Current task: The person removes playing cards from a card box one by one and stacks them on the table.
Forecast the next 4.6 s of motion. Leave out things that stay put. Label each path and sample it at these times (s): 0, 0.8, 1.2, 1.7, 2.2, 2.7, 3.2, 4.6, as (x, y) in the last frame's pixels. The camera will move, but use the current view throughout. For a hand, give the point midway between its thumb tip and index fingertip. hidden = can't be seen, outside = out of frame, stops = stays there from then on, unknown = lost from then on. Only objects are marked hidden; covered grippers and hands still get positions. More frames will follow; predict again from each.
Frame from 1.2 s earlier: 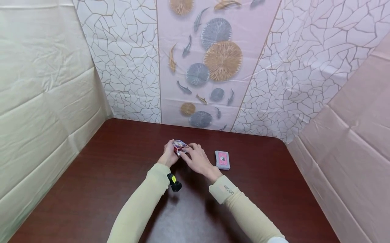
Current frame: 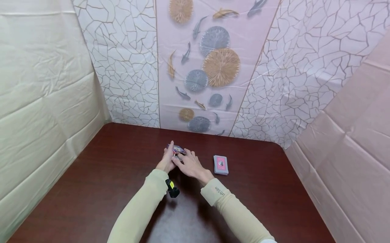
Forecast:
pink-backed playing card: hidden hidden (176, 155) (179, 157) (192, 151) (215, 149) (220, 155) (218, 160)
left hand: (173, 145) (169, 145) (168, 145) (165, 146) (163, 145) (164, 145) (166, 144) (169, 145)
right hand: (178, 156) (178, 154) (180, 157) (185, 160) (196, 154) (216, 151) (222, 155) (222, 161)

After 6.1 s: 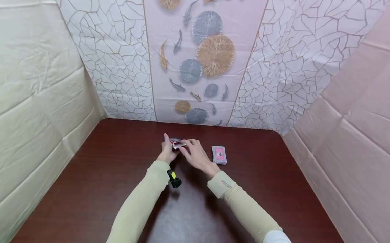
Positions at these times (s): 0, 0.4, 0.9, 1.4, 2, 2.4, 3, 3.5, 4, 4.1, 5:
pink-backed playing card: hidden hidden hidden hidden (179, 150) (185, 150) (209, 142) (217, 148) (216, 150) stops
right hand: (185, 145) (181, 146) (180, 147) (180, 148) (183, 153) (189, 151) (210, 142) (220, 148) (219, 151) stops

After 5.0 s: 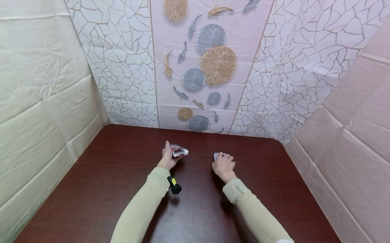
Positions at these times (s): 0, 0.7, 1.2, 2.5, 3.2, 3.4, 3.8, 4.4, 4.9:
pink-backed playing card: hidden hidden hidden (184, 160) (221, 156) (220, 157) (219, 159) stops
right hand: (222, 159) (194, 150) (184, 153) (189, 162) (224, 156) (224, 158) (223, 161) (221, 160) (220, 158)

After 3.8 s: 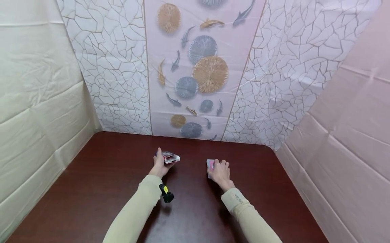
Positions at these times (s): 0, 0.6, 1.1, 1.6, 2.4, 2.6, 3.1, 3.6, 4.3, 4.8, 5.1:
pink-backed playing card: hidden hidden hidden hidden hidden hidden (172, 163) (185, 163) (212, 162) stops
right hand: (215, 166) (214, 166) (212, 163) (183, 155) (170, 160) (170, 162) (173, 165) (189, 165) (214, 162) stops

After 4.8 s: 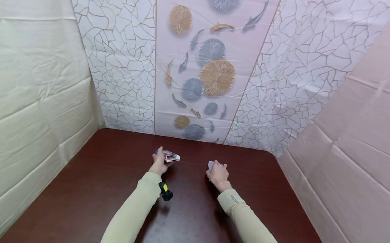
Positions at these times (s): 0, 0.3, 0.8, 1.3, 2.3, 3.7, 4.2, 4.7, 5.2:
pink-backed playing card: hidden hidden hidden hidden hidden (196, 162) (214, 164) (213, 165) hidden
right hand: (216, 167) (216, 166) (215, 163) (188, 155) (174, 160) (199, 164) (217, 164) (217, 166) (205, 157)

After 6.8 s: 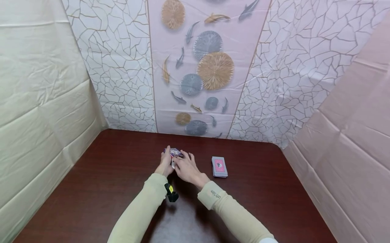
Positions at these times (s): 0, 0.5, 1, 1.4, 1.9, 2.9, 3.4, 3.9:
pink-backed playing card: hidden hidden (173, 159) (174, 160) (178, 165) (217, 161) (216, 162) (221, 164)
left hand: (170, 149) (167, 150) (162, 150) (162, 151) (161, 151) (165, 148) stops
right hand: (179, 164) (177, 161) (179, 162) (177, 165) (186, 169) (220, 163) (220, 164) (200, 152)

